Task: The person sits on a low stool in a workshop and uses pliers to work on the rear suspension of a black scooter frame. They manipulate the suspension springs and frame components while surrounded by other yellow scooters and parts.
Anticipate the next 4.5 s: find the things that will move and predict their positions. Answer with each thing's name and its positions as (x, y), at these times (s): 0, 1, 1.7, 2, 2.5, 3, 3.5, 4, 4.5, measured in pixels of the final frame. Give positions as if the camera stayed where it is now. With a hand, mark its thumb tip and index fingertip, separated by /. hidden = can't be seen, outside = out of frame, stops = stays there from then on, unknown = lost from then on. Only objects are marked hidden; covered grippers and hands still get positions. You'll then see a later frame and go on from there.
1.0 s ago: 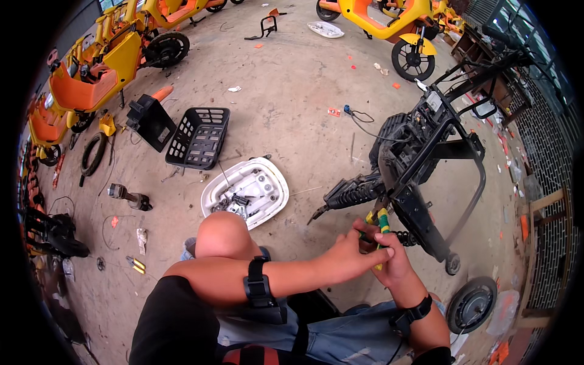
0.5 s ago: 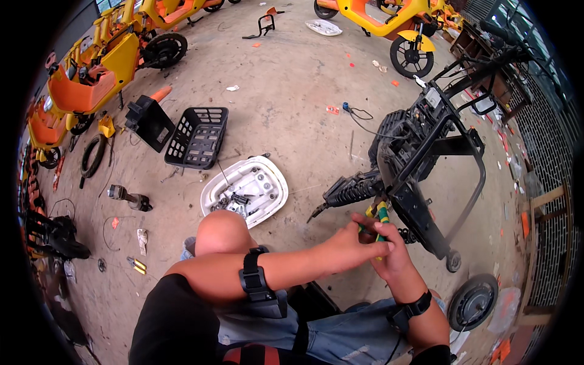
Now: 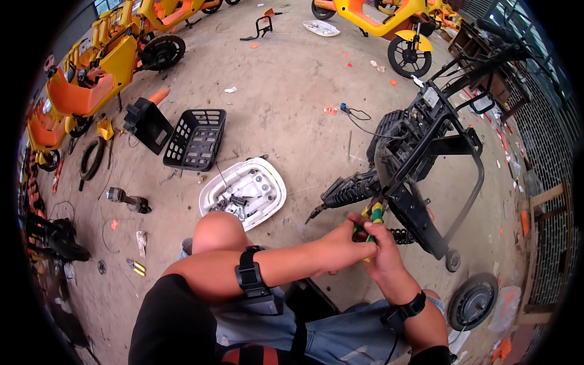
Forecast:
green and yellow handled pliers: (373, 220) (353, 223) (352, 220) (362, 221) (364, 265) (315, 249) (332, 267) (332, 241) (324, 231)
left hand: (377, 249)/(359, 230) (341, 252)/(347, 226) (347, 241)/(354, 233) (362, 243)/(365, 230) (361, 273)/(367, 268) (303, 271)/(313, 257) (327, 292)/(330, 279) (325, 281)/(337, 267) (320, 278)/(335, 261)
right hand: (369, 224)/(351, 217) (341, 233)/(336, 221) (364, 227)/(347, 227) (367, 265)/(367, 260) (369, 283)/(366, 272) (320, 251)/(299, 254) (326, 262)/(311, 269) (328, 238)/(327, 247) (322, 224)/(322, 233)

